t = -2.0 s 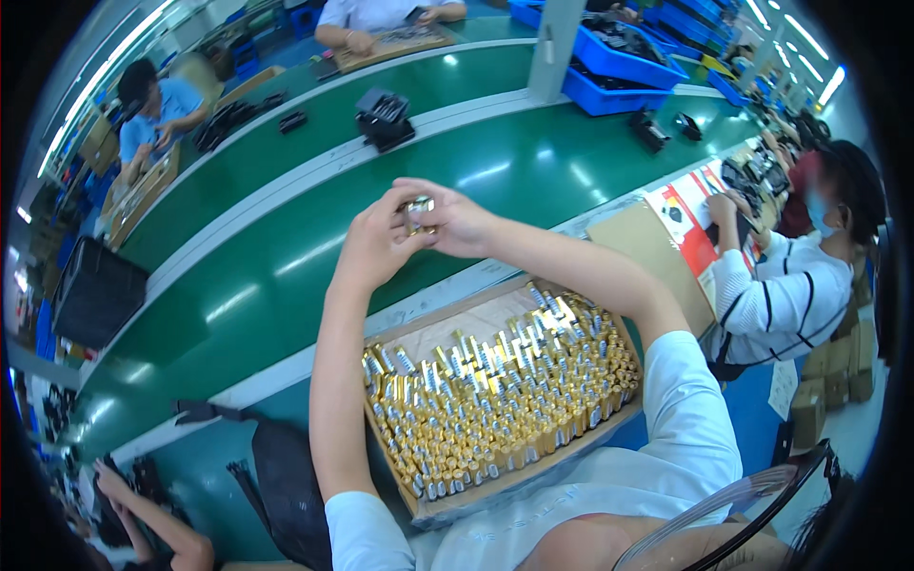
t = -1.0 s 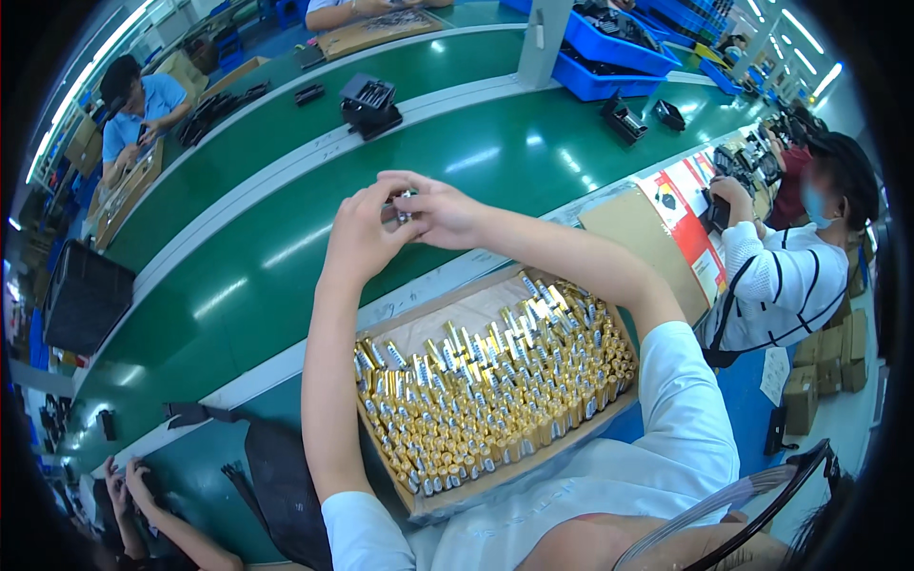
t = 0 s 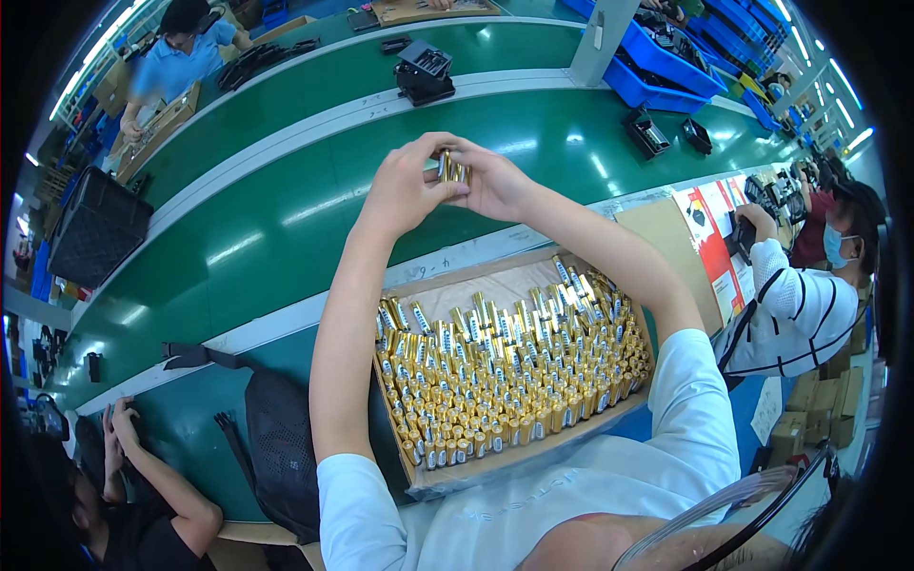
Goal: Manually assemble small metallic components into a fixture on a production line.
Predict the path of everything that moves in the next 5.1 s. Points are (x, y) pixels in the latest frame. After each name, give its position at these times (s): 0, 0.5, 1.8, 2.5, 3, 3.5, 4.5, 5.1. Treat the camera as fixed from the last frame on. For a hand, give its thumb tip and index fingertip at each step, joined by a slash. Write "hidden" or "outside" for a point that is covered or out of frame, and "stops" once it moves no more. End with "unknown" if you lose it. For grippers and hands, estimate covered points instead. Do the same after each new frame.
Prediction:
bunch of gold batteries: (453, 168) (453, 172) (456, 175) (491, 125) hidden hidden (439, 152) (406, 146)
black plastic battery housing: (646, 133) (646, 133) (646, 133) (646, 133) (545, 149) (502, 153) (356, 226) (350, 224)
left hand: (462, 196)/(458, 148) (459, 202)/(461, 153) (457, 193)/(458, 149) (449, 182)/(450, 157) (441, 183)/(443, 172) (433, 166)/(430, 152) (411, 132)/(422, 130) (387, 124)/(396, 128)
right hand: (449, 167)/(430, 139) (446, 170)/(430, 137) (447, 169)/(429, 146) (493, 134)/(477, 121) (537, 114)/(537, 110) (521, 127)/(520, 123) (440, 150)/(448, 149) (404, 136)/(409, 145)

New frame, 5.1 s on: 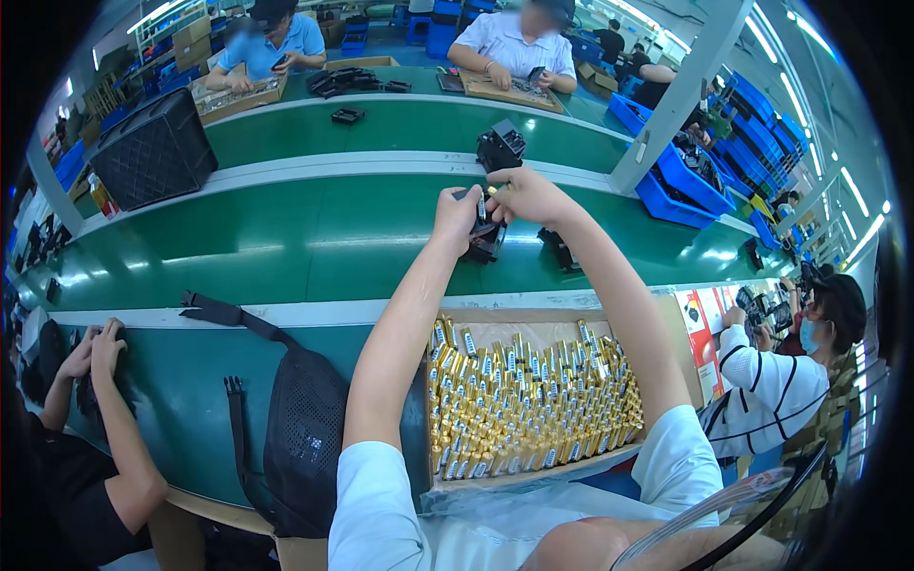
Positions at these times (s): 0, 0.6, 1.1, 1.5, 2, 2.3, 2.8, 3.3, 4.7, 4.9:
black plastic battery housing: (486, 231) (482, 220) (482, 209) (476, 205) (228, 250) stops
black plastic battery housing: (560, 250) (560, 250) (560, 250) (560, 250) (560, 250) (504, 244) (528, 252) (495, 255) (487, 240) (483, 236)
bunch of gold batteries: hidden hidden hidden hidden hidden hidden hidden hidden (514, 185) (513, 205)
left hand: (471, 179)/(472, 186) (469, 195)/(454, 185) (486, 208)/(462, 184) (469, 209)/(448, 177) (410, 200)/(395, 174) (411, 183)/(400, 162) (503, 215)/(498, 213) (499, 215)/(495, 210) (493, 199)/(495, 203) (486, 197)/(484, 196)
right hand: (491, 193)/(489, 201) (487, 212)/(490, 207) (496, 191)/(505, 192) (468, 185)/(486, 198) (453, 213)/(472, 213) (452, 226)/(460, 206) (519, 223)/(529, 177) (460, 334)/(449, 328) (513, 198)/(513, 195) (510, 203)/(509, 218)

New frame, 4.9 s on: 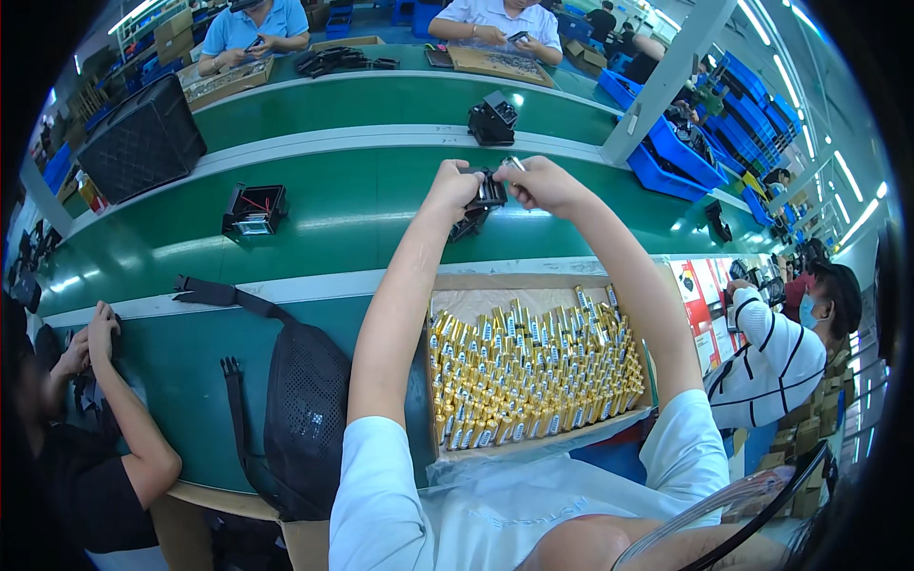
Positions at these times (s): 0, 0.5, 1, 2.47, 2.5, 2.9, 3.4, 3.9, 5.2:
black plastic battery housing: (480, 200) (482, 203) (491, 198) (409, 203) stops
black plastic battery housing: hidden (629, 228) (629, 228) (629, 228) (629, 228) (629, 228) (629, 228) (629, 228) (578, 216)
bunch of gold batteries: (508, 168) (502, 177) (505, 189) (433, 198) stops
bunch of gold batteries: hidden hidden hidden hidden hidden (573, 285) (607, 293) (633, 290) (600, 309)
left hand: (479, 168)/(476, 167) (482, 171)/(469, 158) (495, 186)/(477, 164) (459, 185)/(451, 170) (459, 186)/(451, 171) (474, 195)/(467, 185) (478, 205)/(472, 191) (515, 225)/(514, 213) (531, 193)/(529, 174)
right hand: (503, 172)/(502, 187) (492, 184)/(501, 192) (498, 178)/(498, 184) (454, 292)/(456, 286) (461, 288)/(463, 282) (582, 284)/(576, 276) (617, 294)/(613, 285) (628, 299)/(617, 293) (611, 316)/(614, 306)

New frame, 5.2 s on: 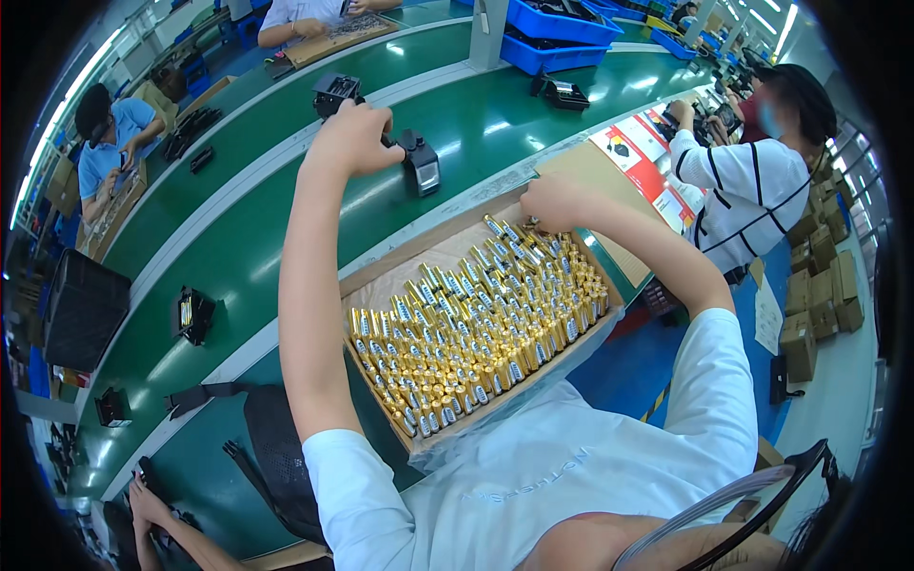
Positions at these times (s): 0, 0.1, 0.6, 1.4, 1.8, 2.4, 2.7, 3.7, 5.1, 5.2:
black plastic battery housing: (418, 161) (409, 168) (427, 174) (395, 190) (379, 180) (335, 199) (332, 193) (313, 202) (236, 265) (236, 265)
black plastic battery housing: (561, 93) (561, 93) (561, 93) (561, 93) (561, 93) (561, 93) (561, 93) (561, 93) (358, 182) (336, 187)
bunch of gold batteries: (531, 221) (531, 221) (551, 214) (542, 207) (468, 171) (308, 174) (314, 188) (314, 197) (230, 257) (225, 261)
left hand: (392, 151)/(384, 134) (401, 143)/(393, 125) (434, 131)/(420, 119) (403, 141)/(387, 162) (382, 153)/(380, 163) (341, 170)/(341, 161) (340, 161)/(336, 160) (339, 169)/(327, 170) (283, 195)/(264, 186) (312, 196)/(299, 178)
right hand: (546, 223)/(545, 212) (547, 223)/(545, 212) (550, 226)/(554, 215) (537, 200)/(546, 197) (464, 167)/(468, 171) (346, 156)/(352, 159) (357, 186)/(368, 176) (454, 178)/(468, 187) (364, 161)/(368, 157) (370, 178)/(367, 173)

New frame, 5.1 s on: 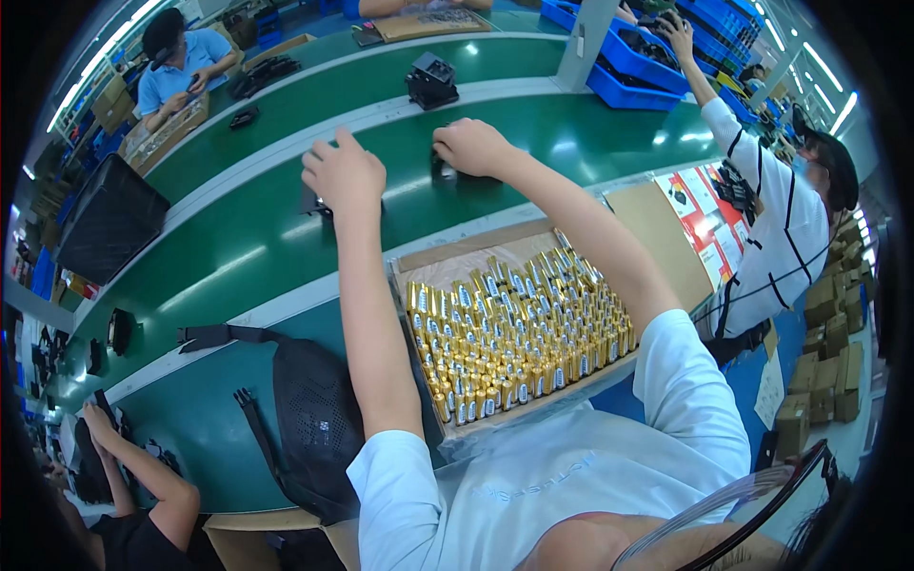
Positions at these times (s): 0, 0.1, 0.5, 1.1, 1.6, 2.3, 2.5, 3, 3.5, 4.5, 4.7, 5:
black plastic battery housing: (450, 164) (435, 162) (447, 176) (433, 194) (426, 177) (431, 168) (425, 175) (425, 173) (415, 168) (412, 173) (405, 179) (404, 165)
bunch of gold batteries: hidden hidden hidden (584, 227) (576, 201) (440, 146) (431, 148) (420, 161) (417, 162) (426, 166) (420, 163) (411, 159)
left hand: (357, 161)/(339, 147) (387, 169)/(377, 148) (432, 175)/(435, 155) (426, 190)/(429, 184) (407, 159)/(396, 154) (417, 145)/(420, 146) (405, 145)/(401, 146) (411, 149)/(383, 144) (422, 160)/(393, 142) (414, 151)/(403, 141) (401, 160)/(392, 149) (393, 151)/(381, 141)
right hand: (442, 148)/(446, 146) (447, 166)/(443, 160) (576, 208)/(577, 205) (589, 239)/(601, 240) (569, 222)/(585, 230) (427, 155)/(447, 166) (427, 156)/(434, 158) (439, 155)/(430, 131) (553, 217)/(561, 221) (425, 151)/(423, 139) (424, 176)/(422, 155) (420, 147)/(423, 159)

